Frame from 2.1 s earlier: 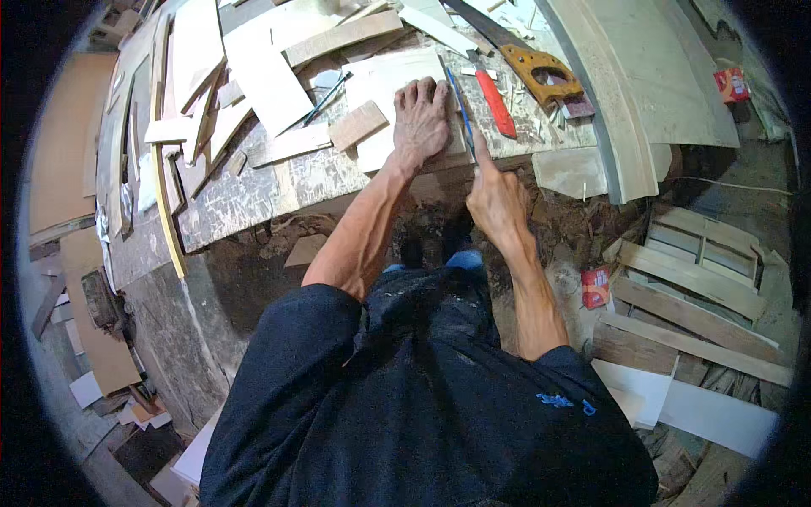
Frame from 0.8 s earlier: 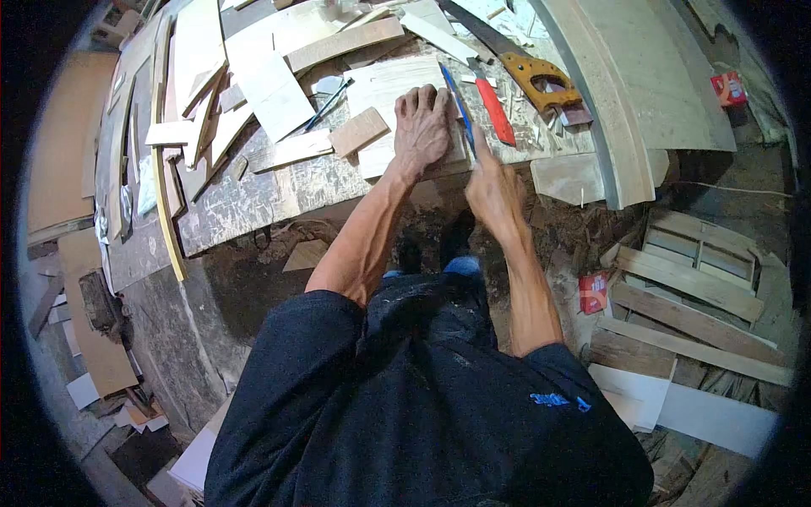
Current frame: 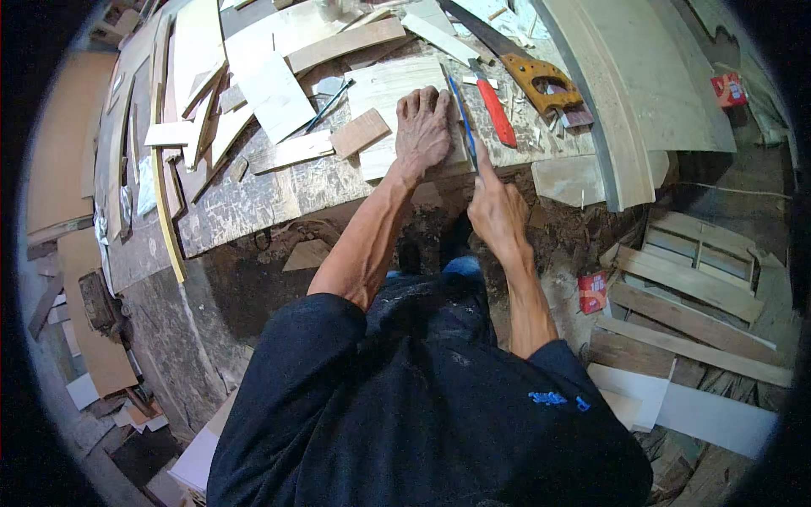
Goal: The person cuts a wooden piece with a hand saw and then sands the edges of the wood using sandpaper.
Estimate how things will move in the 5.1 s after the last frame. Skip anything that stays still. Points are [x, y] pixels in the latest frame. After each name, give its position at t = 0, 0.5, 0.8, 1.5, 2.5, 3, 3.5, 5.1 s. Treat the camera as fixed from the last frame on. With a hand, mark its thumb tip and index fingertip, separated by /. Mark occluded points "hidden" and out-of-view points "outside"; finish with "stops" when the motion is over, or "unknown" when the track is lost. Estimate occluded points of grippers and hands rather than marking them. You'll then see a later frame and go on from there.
small blue hand saw: [466, 125] [467, 107] [466, 107] [468, 131] [470, 121] [469, 131] [467, 119] [468, 121]
right hand: [482, 185]/[484, 143] [479, 163]/[483, 122] [476, 159]/[482, 117] [481, 193]/[483, 151] [479, 178]/[486, 136] [476, 184]/[483, 144] [474, 182]/[484, 141] [475, 187]/[484, 149]

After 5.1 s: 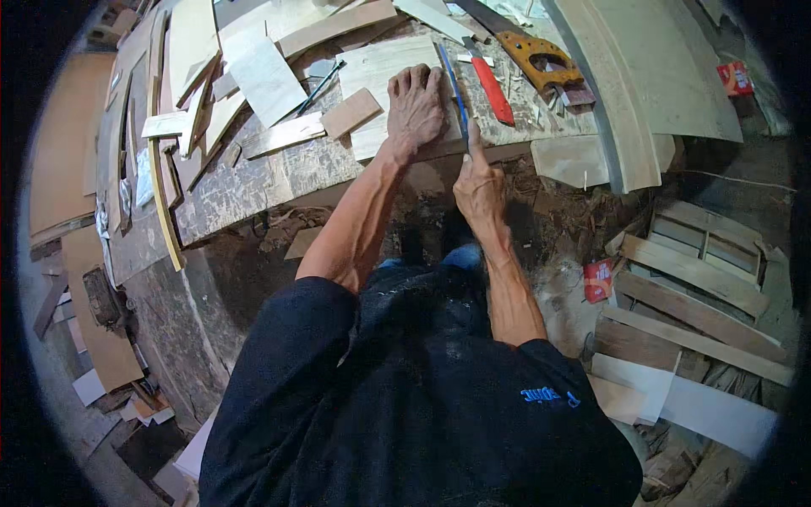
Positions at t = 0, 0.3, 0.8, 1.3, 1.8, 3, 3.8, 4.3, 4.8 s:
small blue hand saw: [460, 101] [478, 113] [471, 127] [465, 119] [462, 99] [459, 93] [467, 105] [463, 91] [462, 101]
left hand: [439, 102]/[437, 71] [441, 95]/[438, 72] [444, 94]/[437, 71] [444, 95]/[436, 73] [441, 94]/[436, 74] [437, 74]/[426, 73] [444, 62]/[427, 78] stops
right hand: [469, 169]/[477, 129] [486, 179]/[496, 145] [485, 188]/[490, 146] [480, 180]/[484, 137] [475, 166]/[480, 116] [472, 171]/[480, 119] stops

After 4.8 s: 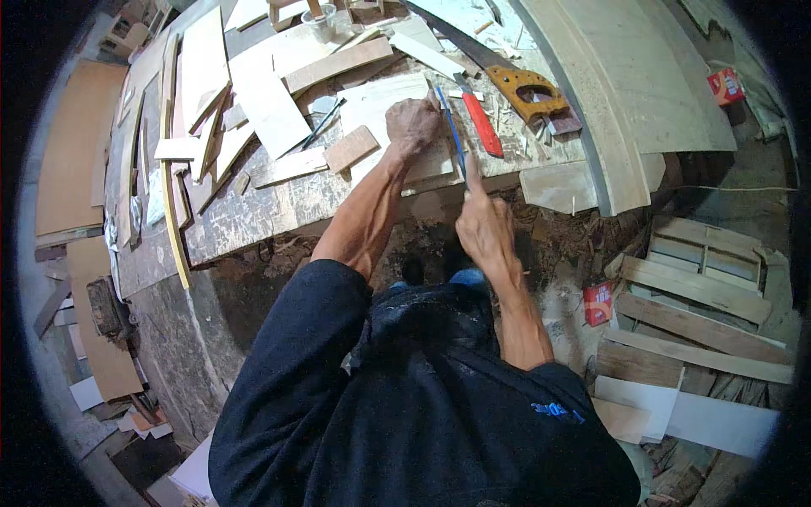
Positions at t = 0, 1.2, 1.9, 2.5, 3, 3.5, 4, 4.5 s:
small blue hand saw: [456, 136] [457, 117] [454, 114] [455, 120] [457, 138] [456, 114] [462, 147] [456, 116]
right hand: [469, 203]/[475, 153] [471, 185]/[474, 138] [476, 180]/[476, 136] [475, 182]/[474, 140] [478, 200]/[477, 156] [477, 181]/[477, 138] [481, 204]/[479, 159] [475, 179]/[475, 136]

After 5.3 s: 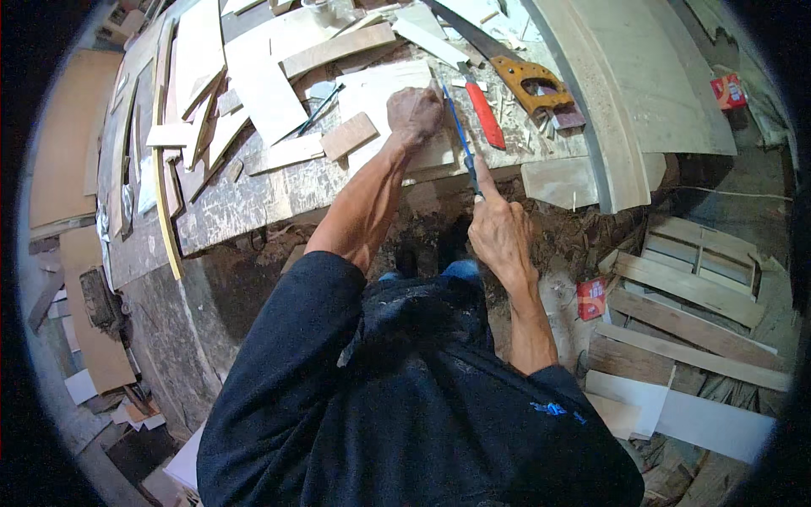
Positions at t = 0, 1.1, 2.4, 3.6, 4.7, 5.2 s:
small blue hand saw: [463, 139] [458, 108] [457, 111] [460, 138] [461, 136] [465, 141]
right hand: [480, 195]/[481, 149] [478, 174]/[478, 129] [472, 174]/[475, 132] [475, 191]/[474, 148] [481, 201]/[485, 158] [477, 192]/[478, 152]

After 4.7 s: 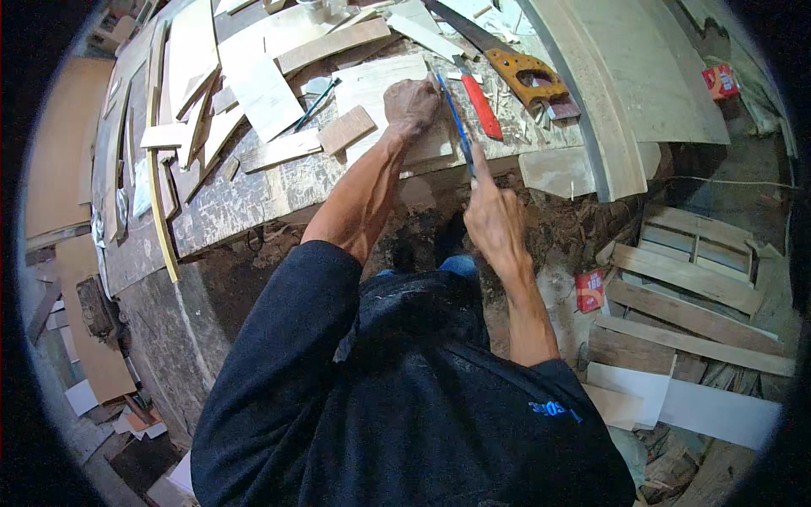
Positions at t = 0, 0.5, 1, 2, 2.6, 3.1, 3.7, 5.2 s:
small blue hand saw: [459, 127] [463, 132] [458, 102] [459, 112] [460, 129] [456, 107] [459, 103] [456, 112]
right hand: [480, 191]/[483, 148] [476, 183]/[477, 142] [477, 164]/[477, 121] [473, 166]/[473, 126] [479, 180]/[479, 141] [476, 174]/[474, 134] [478, 164]/[477, 124] [473, 166]/[474, 128]

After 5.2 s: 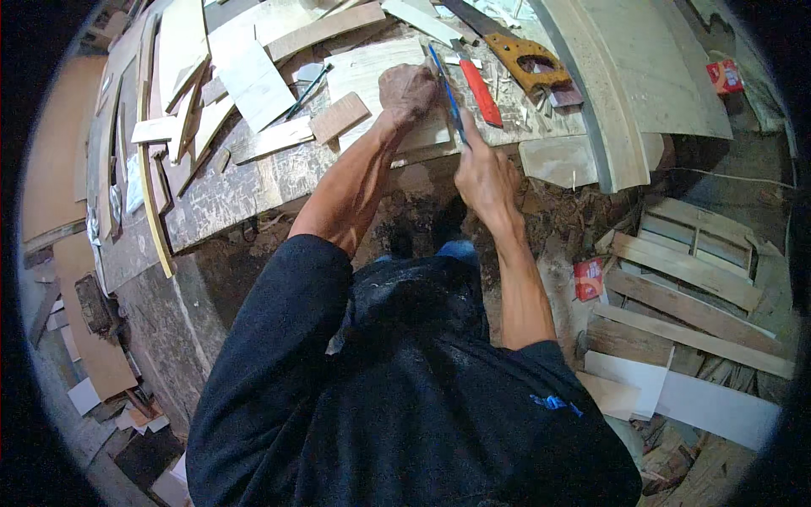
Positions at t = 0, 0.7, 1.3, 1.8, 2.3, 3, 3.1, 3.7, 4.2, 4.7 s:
small blue hand saw: [451, 99] [448, 97] [448, 103] [447, 101] [451, 107] [458, 124] [457, 125] [472, 125] [475, 132] [505, 121]
left hand: [436, 65]/[422, 83] [431, 69]/[421, 79] [412, 109]/[424, 87] [412, 103]/[420, 75] [426, 100]/[426, 84] [426, 111]/[426, 98] [428, 107]/[425, 98] [452, 104]/[436, 99] [433, 101]/[430, 96] [421, 98]/[414, 93]
right hand: [469, 154]/[470, 115] [466, 150]/[467, 111] [462, 155]/[464, 114] [464, 158]/[467, 119] [463, 170]/[473, 124] [467, 184]/[479, 146] [466, 182]/[478, 149] [485, 183]/[493, 161] [494, 196]/[505, 172] [510, 191]/[508, 184]

